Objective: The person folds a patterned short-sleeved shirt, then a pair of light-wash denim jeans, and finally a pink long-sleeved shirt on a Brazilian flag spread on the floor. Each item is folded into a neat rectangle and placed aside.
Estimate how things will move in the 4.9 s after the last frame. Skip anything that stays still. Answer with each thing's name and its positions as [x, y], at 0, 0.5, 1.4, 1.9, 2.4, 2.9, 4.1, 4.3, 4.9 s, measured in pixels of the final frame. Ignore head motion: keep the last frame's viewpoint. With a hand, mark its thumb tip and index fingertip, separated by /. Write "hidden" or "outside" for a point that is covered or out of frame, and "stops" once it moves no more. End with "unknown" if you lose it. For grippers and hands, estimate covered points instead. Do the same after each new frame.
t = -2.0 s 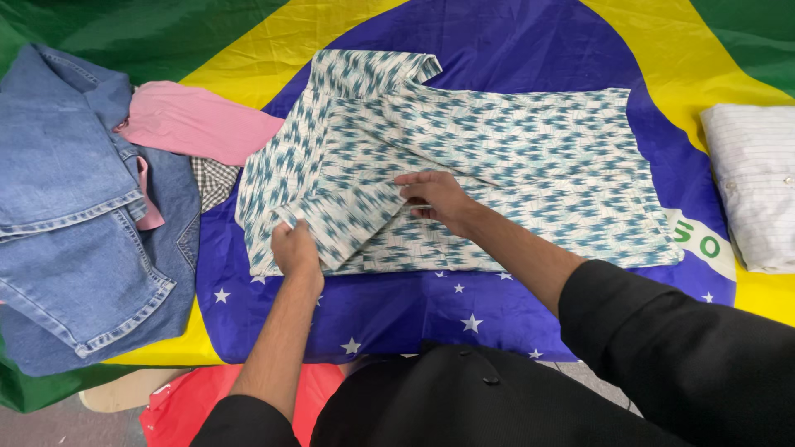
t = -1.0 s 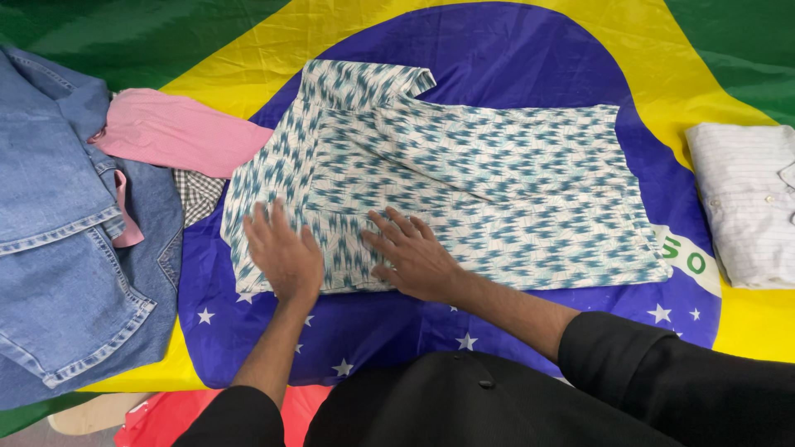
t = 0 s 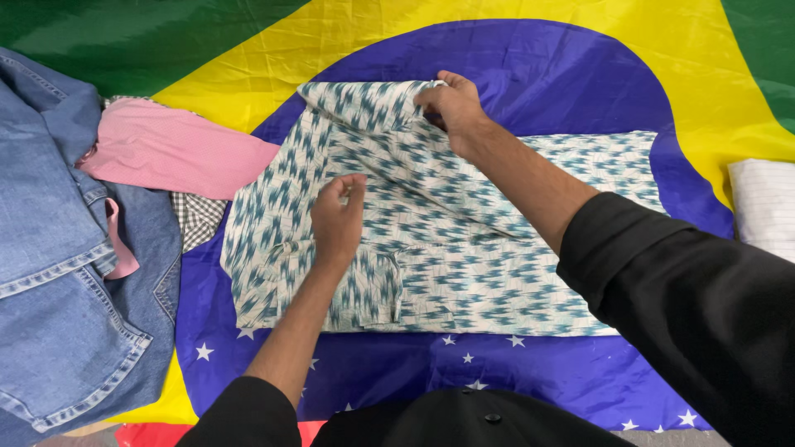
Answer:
white and teal patterned short-sleeved shirt: [435, 226] [456, 238] [456, 242] [472, 251] [465, 245] [465, 241] [444, 207] [446, 212] [455, 218]
left hand: [362, 179]/[364, 177] [335, 177]/[317, 177] [321, 202]/[319, 208] [286, 226]/[283, 198] [303, 178]/[284, 178] [304, 177]/[299, 185] [318, 205]/[274, 182] [306, 272]/[252, 262] [279, 270]/[270, 263]
right hand: [418, 99]/[438, 76] [424, 255]/[404, 260] [646, 175]/[667, 178] [717, 276]/[716, 271] [659, 239]/[666, 253] [672, 229]/[674, 235] [652, 192]/[681, 184] [648, 235]/[697, 232] [674, 240]/[676, 238]

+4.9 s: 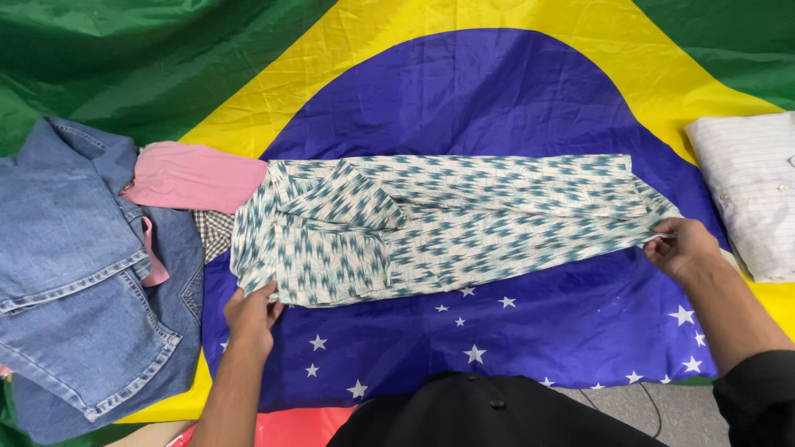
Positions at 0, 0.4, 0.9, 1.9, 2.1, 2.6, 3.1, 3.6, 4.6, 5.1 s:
white and teal patterned short-sleeved shirt: [441, 223] [444, 238] [439, 228] [432, 230] [437, 229] [439, 245] [438, 245] [436, 243] [438, 239] [428, 241]
left hand: [275, 286]/[267, 280] [267, 295]/[237, 298] [352, 249]/[303, 236] [375, 246]/[354, 237] [363, 241]/[340, 236] [325, 219]/[297, 201] [341, 232]/[323, 212] [337, 228]/[315, 203] [362, 223]/[354, 220] [386, 201]/[357, 197]
right hand: [661, 229]/[663, 226] [669, 286]/[672, 283] [650, 234]/[654, 229] [643, 222]/[647, 220] [642, 221]/[652, 235] [645, 213]/[650, 215] [623, 212]/[623, 218] [629, 207]/[626, 214] [598, 203]/[599, 204] [606, 204]/[605, 207]

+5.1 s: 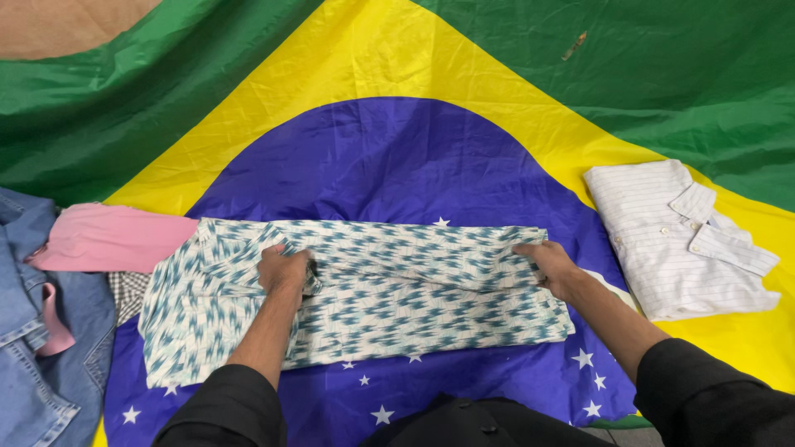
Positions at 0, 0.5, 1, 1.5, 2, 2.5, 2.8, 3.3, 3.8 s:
white and teal patterned short-sleeved shirt: [354, 292] [343, 285] [347, 288] [347, 287] [345, 283] [343, 283] [341, 282] [338, 279] [340, 275]
left hand: [310, 254]/[282, 250] [299, 264]/[260, 252] [296, 254]/[257, 252] [188, 292]/[184, 278] [211, 247]/[164, 241] [198, 239]/[189, 257] [191, 251]/[188, 262] [199, 257]/[197, 267] [204, 270]/[180, 287]
right hand: [514, 249]/[516, 251] [517, 236]/[517, 236] [513, 234]/[513, 239] [534, 218]/[525, 224] [534, 230]/[528, 238] [524, 216]/[517, 226] [525, 227]/[523, 221] [519, 206]/[519, 211] [526, 208]/[526, 213]

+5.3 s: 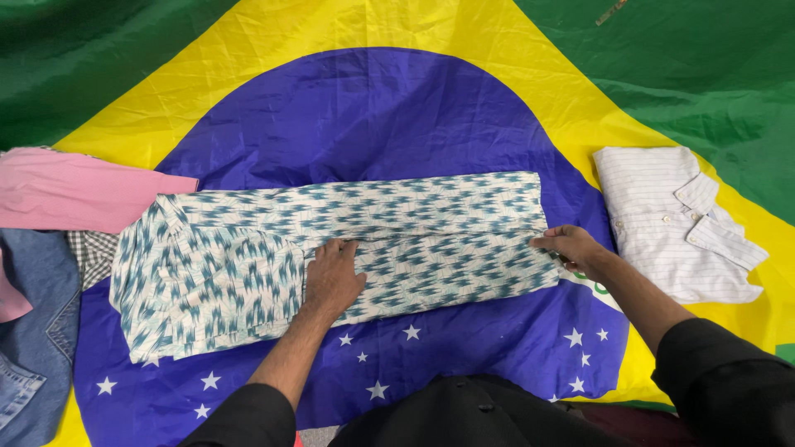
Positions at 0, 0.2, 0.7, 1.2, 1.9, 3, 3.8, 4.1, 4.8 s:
white and teal patterned short-sleeved shirt: [335, 252] [338, 254] [342, 259] [343, 264] [345, 266] [340, 254] [334, 260] [341, 258] [342, 261]
left hand: [363, 278]/[352, 244] [366, 284]/[354, 246] [383, 311]/[366, 265] [368, 280]/[357, 249] [376, 280]/[370, 263] [408, 322]/[417, 302] [411, 301]/[410, 270] [425, 296]/[419, 248] [435, 288]/[437, 248]
right hand: [531, 245]/[541, 243] [535, 251]/[542, 260] [536, 248]/[538, 254] [536, 260]/[536, 262] [534, 269]/[543, 277] [528, 254]/[536, 241] [520, 256]/[547, 234] [525, 238]/[540, 245] [528, 239]/[532, 240]

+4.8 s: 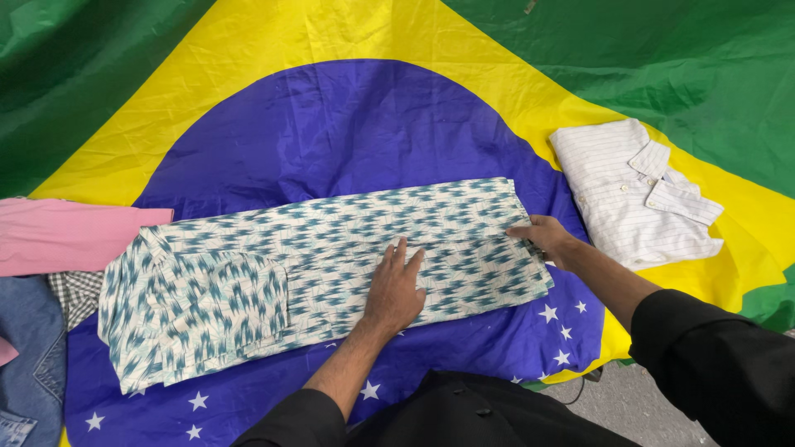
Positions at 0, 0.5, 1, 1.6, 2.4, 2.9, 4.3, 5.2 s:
white and teal patterned short-sleeved shirt: [325, 271] [309, 276] [280, 281] [285, 279] [281, 282] [282, 280] [280, 285] [276, 272]
left hand: [420, 288]/[418, 249] [424, 213]/[430, 219] [383, 258]/[379, 245] [396, 270]/[388, 256] [380, 261]/[379, 258] [382, 260]/[383, 261] [374, 267]/[360, 261] [176, 334]/[156, 350]
right hand: [507, 232]/[512, 232] [452, 227]/[446, 207] [437, 278]/[436, 244] [452, 302]/[468, 246] [453, 299]/[462, 256] [454, 297]/[466, 256] [450, 295]/[455, 265] [400, 240]/[405, 235]

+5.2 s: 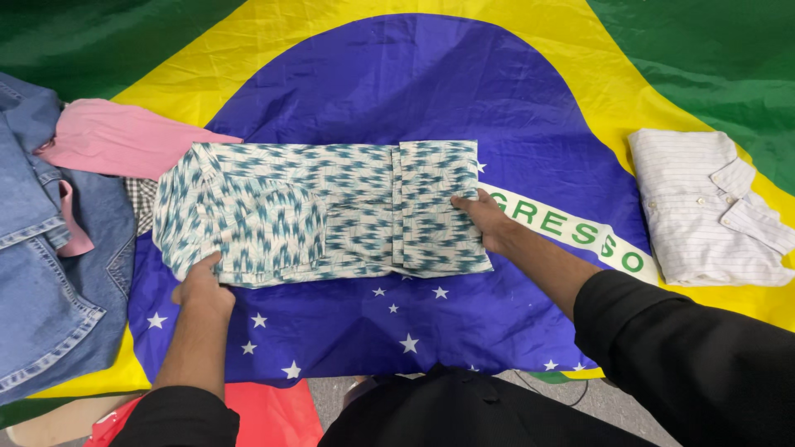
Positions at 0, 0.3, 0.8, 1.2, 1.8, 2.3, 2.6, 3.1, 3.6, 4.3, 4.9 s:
white and teal patterned short-sleeved shirt: [323, 211] [338, 203] [425, 212] [410, 214] [423, 217] [367, 211] [355, 212] [366, 216] [417, 215] [418, 213] [360, 211]
left hand: [219, 254]/[196, 267] [235, 226]/[236, 221] [312, 256]/[302, 250] [356, 249]/[325, 218] [451, 240]/[423, 204] [416, 193]/[406, 183] [392, 201]/[375, 201] [412, 204]/[413, 200] [322, 236]/[319, 255] [376, 240]/[365, 224] [404, 179]/[397, 171]
right hand: [452, 198]/[453, 196] [473, 183]/[471, 179] [566, 194]/[560, 197] [555, 209]/[552, 221] [560, 194]/[562, 192] [438, 221]/[436, 203] [439, 230]/[445, 199] [465, 192]/[477, 169] [568, 218]/[559, 209] [561, 205]/[559, 196] [455, 204]/[448, 198]

